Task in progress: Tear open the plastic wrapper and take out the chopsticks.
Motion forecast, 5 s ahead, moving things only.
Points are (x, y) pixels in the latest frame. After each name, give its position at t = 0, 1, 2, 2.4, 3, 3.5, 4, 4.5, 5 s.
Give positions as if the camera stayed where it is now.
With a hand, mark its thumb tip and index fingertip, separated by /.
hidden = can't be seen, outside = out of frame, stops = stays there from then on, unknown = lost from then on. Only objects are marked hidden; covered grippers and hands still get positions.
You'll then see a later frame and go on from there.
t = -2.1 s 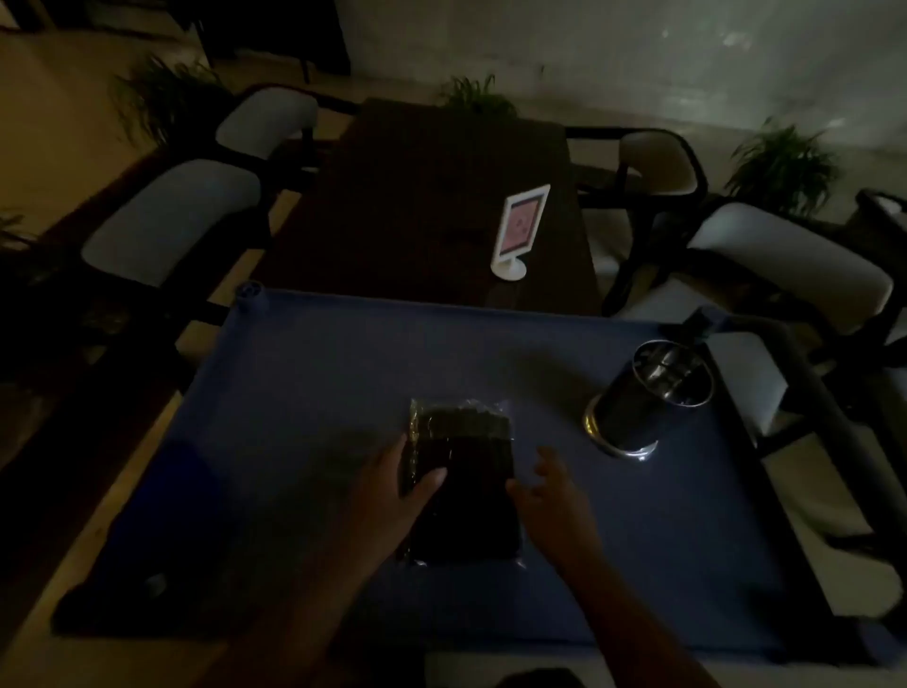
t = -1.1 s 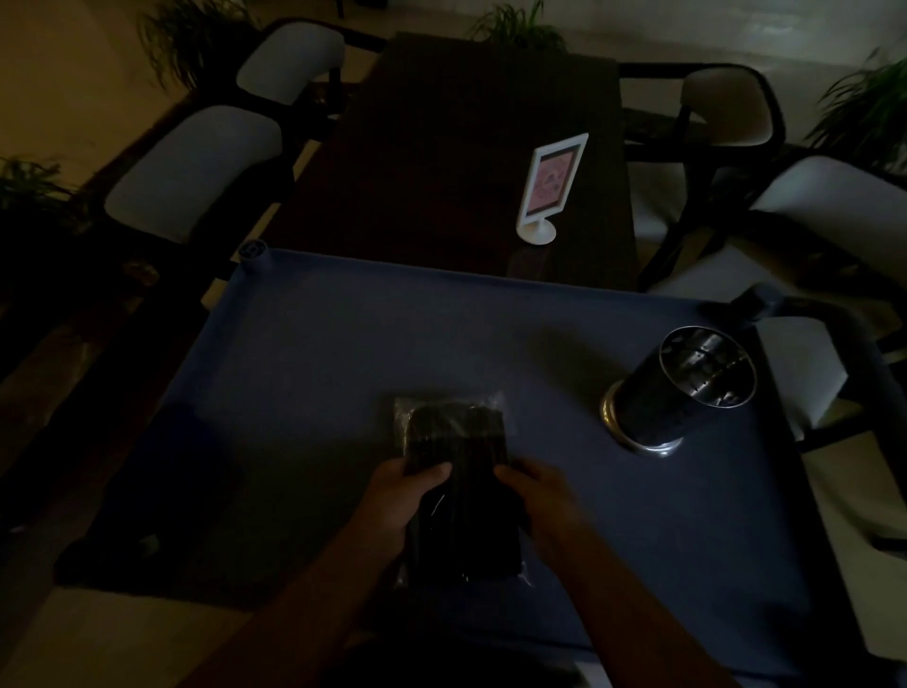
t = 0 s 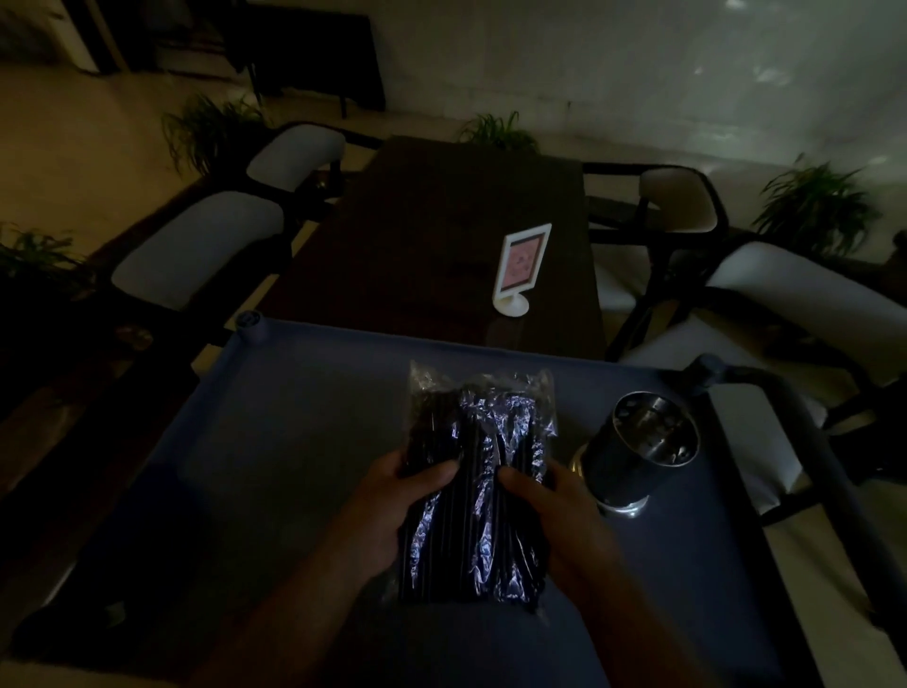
clear plastic wrapper: (475, 489) (471, 447) (478, 487) (480, 491) (474, 504) (475, 494) (486, 498) (483, 505) (483, 513)
bundle of black chopsticks: (475, 496) (470, 457) (470, 497) (472, 500) (468, 510) (469, 500) (477, 509) (475, 517) (474, 528)
left hand: (458, 472)/(454, 453) (471, 441)/(456, 414) (475, 466)/(449, 416) (481, 463)/(459, 410) (479, 451)/(475, 420) (483, 474)/(477, 441) (494, 490)/(470, 451) (491, 495)/(474, 452) (490, 508)/(477, 470)
right hand: (501, 478)/(497, 462) (524, 396)/(557, 353) (388, 417)/(387, 388) (406, 410)/(402, 363) (408, 404)/(425, 364) (439, 390)/(450, 393) (465, 378)/(472, 379) (487, 365)/(488, 362) (492, 354)/(494, 355)

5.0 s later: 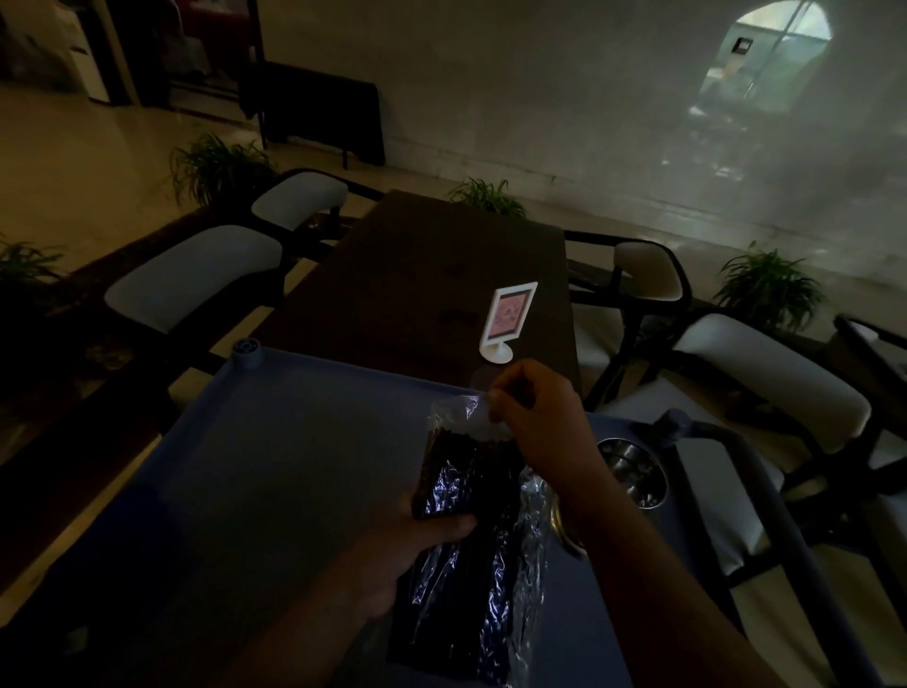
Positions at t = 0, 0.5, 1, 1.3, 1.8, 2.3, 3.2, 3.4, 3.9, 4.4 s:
clear plastic wrapper: (473, 539) (458, 545) (453, 554) (472, 555) (494, 553) (492, 547) (504, 529) (506, 532) (475, 522) (497, 524)
bundle of black chopsticks: (465, 553) (453, 564) (449, 581) (465, 587) (482, 594) (480, 594) (493, 582) (494, 580) (466, 566) (490, 560)
left hand: (481, 534)/(467, 501) (467, 544)/(442, 500) (461, 574)/(442, 525) (470, 582)/(462, 544) (467, 597)/(470, 554) (470, 599)/(476, 546) (472, 596)/(476, 551) (470, 595)/(478, 552) (461, 574)/(457, 537) (489, 557)/(480, 527)
right hand: (489, 391)/(492, 391) (485, 387)/(487, 390) (482, 390)/(481, 396) (488, 386)/(487, 385) (485, 386)/(487, 385) (473, 383)/(476, 383) (505, 389)/(522, 405) (502, 387)/(516, 406) (591, 330)/(585, 339) (527, 601)/(547, 502)

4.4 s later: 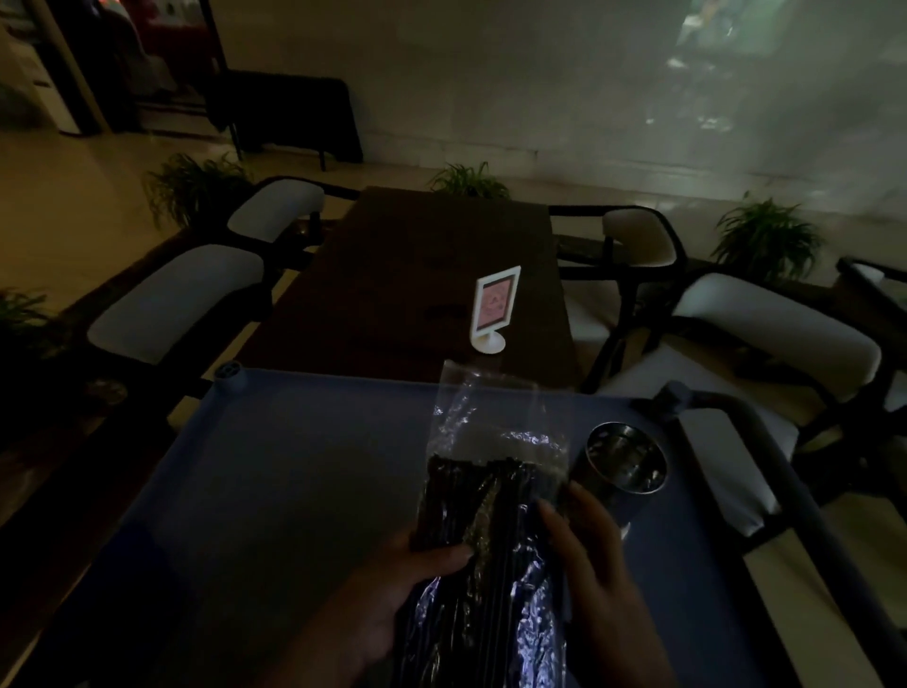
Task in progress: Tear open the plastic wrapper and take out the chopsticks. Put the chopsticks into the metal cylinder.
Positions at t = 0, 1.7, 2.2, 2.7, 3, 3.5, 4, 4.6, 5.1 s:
clear plastic wrapper: (488, 532) hidden hidden (656, 507) (642, 495) (645, 498) (655, 496) (655, 462) (638, 439)
bundle of black chopsticks: (483, 570) hidden hidden (675, 513) (654, 498) (654, 498) (666, 497) (663, 460) (646, 438)

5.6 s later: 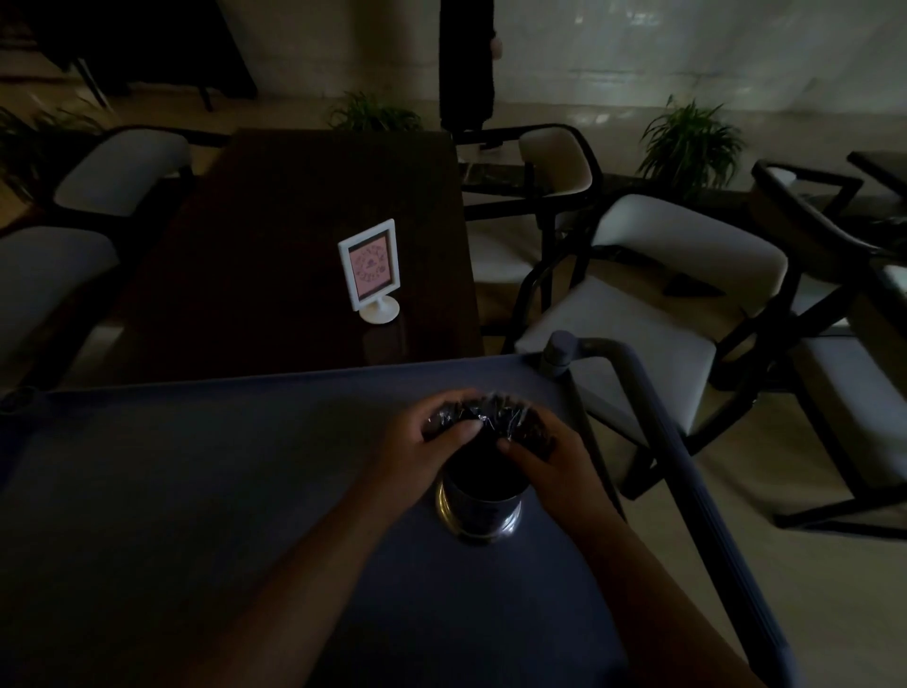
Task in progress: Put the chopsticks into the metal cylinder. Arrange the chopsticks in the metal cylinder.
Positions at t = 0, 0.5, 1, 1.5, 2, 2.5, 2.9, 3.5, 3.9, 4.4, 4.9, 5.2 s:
clear plastic wrapper: (486, 430) (483, 451) (488, 439) (488, 445) (494, 427) (504, 401) (492, 362) (506, 351) (456, 339) (155, 462) (138, 494) (200, 540)
left hand: (474, 420)/(480, 394) (439, 429)/(446, 404) (435, 392)/(444, 388) (437, 370)/(448, 373) (433, 343)/(443, 345) (426, 297)/(439, 303) (450, 352)/(445, 284) (441, 304)/(449, 296) (363, 299)/(363, 298) (109, 414)/(111, 410) (124, 468)/(117, 465) (175, 526)/(188, 509)
right hand: (501, 444)/(504, 412) (534, 443)/(527, 425) (563, 403)/(552, 412) (581, 386)/(566, 387) (588, 362)/(574, 368) (610, 316)/(592, 327) (624, 266)/(600, 276) (659, 244)/(638, 252) (640, 183)/(616, 205) (309, 446)/(299, 431) (313, 436)/(312, 431) (355, 482)/(331, 482)

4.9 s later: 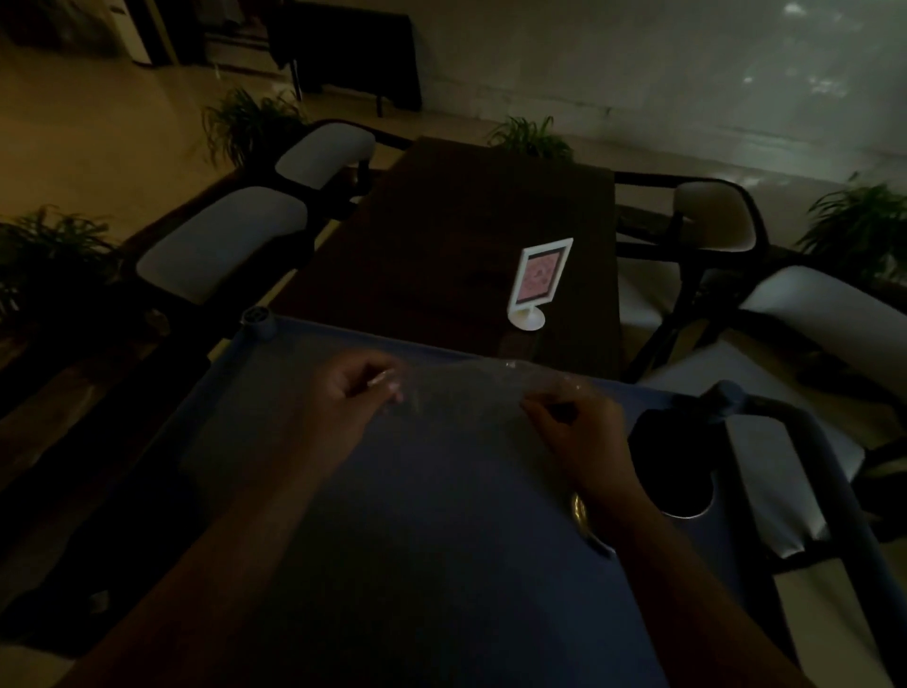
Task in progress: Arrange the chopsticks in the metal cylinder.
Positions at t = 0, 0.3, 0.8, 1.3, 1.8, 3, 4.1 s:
clear plastic wrapper: (465, 397) (439, 433) (450, 464) (506, 491) stops
bundle of black chopsticks: (670, 462) (670, 462) (670, 462) (670, 462) (670, 462) (646, 449) (629, 390)
left hand: (393, 382)/(405, 377) (388, 443)/(403, 432) (419, 547)/(421, 497) (467, 479)/(471, 481) (659, 488)/(633, 404) (644, 454)/(650, 428) (599, 319)/(603, 310)
right hand: (529, 402)/(526, 398) (527, 457)/(507, 451) (480, 546)/(484, 503) (556, 548)/(543, 528) (707, 515)/(731, 479) (640, 521)/(665, 444) (642, 527)/(675, 446)

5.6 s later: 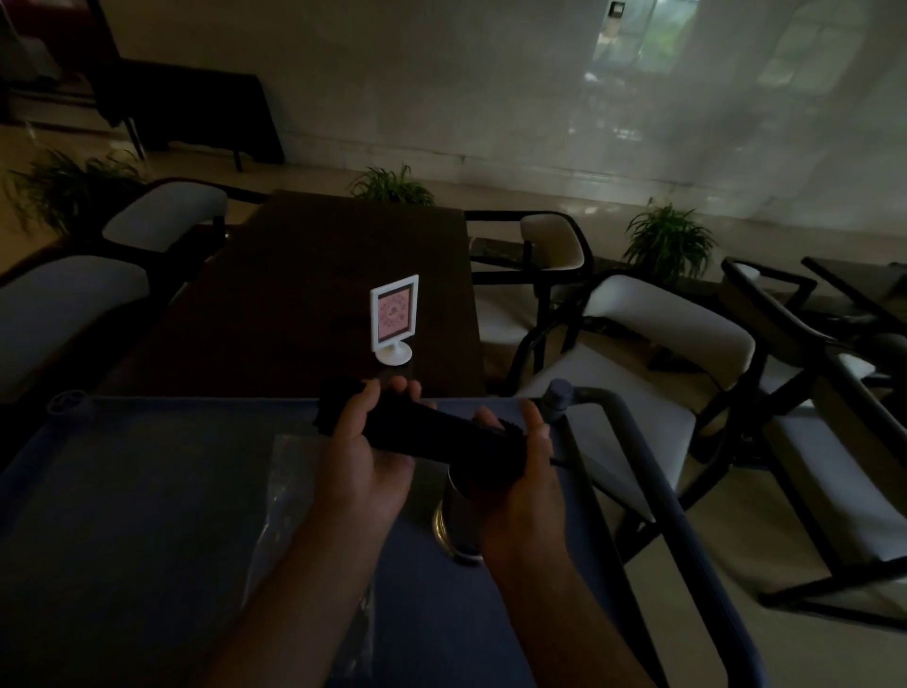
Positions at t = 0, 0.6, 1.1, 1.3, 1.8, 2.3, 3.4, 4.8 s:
bundle of black chopsticks: (429, 431) (430, 434) (415, 435) (415, 440) (422, 433) (494, 449) (557, 447) (496, 455)
left hand: (384, 386)/(388, 382) (376, 383)/(378, 379) (330, 370)/(367, 383) (347, 378)/(374, 386) (384, 384)/(380, 382) (462, 424)/(477, 417) (451, 462)/(469, 469) (492, 510)/(475, 447)
right hand: (530, 416)/(520, 401) (557, 436)/(534, 413) (492, 436)/(475, 427) (488, 437)/(472, 435) (494, 444)/(460, 431) (538, 414)/(524, 415) (595, 398)/(596, 397) (484, 456)/(499, 430)

